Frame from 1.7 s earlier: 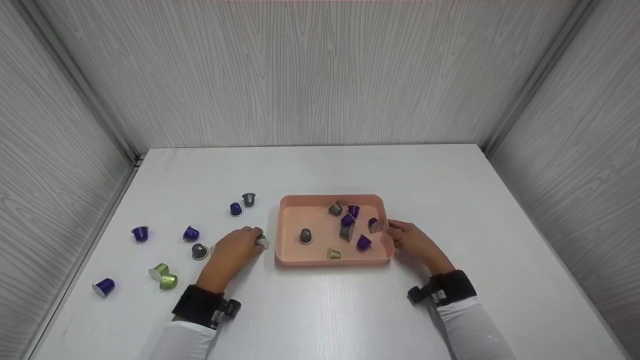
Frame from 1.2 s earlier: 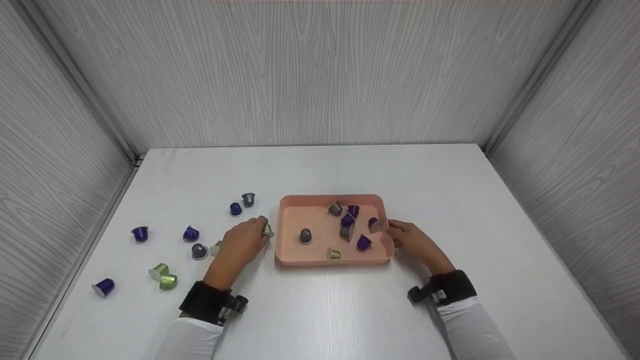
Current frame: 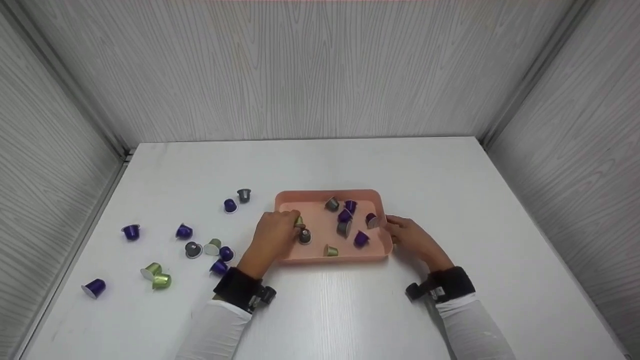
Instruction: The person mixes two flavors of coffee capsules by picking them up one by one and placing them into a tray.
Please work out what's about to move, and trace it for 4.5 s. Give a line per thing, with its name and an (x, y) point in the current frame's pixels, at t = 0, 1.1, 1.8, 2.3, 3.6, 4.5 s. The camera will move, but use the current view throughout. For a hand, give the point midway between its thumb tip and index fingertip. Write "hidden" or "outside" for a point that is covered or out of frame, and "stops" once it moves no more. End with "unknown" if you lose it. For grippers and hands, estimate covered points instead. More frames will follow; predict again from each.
green coffee capsule: (212, 247) (212, 247) (212, 247) (212, 247) (254, 230) (227, 233)
left hand: (295, 220) (289, 222) (277, 223) (268, 223) (252, 232) (227, 224)

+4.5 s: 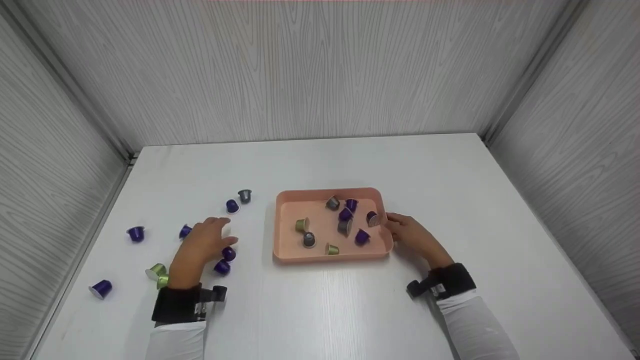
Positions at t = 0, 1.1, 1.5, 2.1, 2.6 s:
gray coffee capsule: hidden (210, 240) (216, 224) (247, 211) (273, 205)
left hand: (229, 224) (207, 232) (212, 217) (242, 204) (271, 199)

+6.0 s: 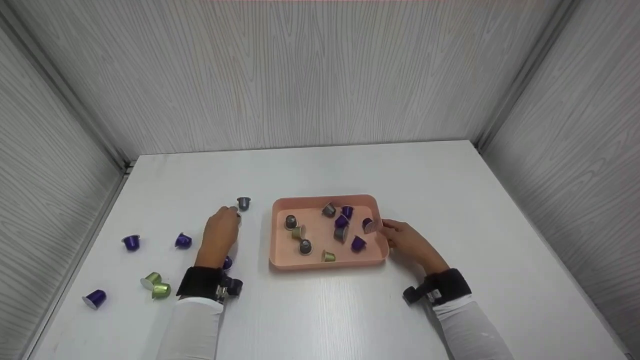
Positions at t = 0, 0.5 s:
purple coffee capsule: (235, 211) (258, 206)
left hand: (234, 212) (254, 200)

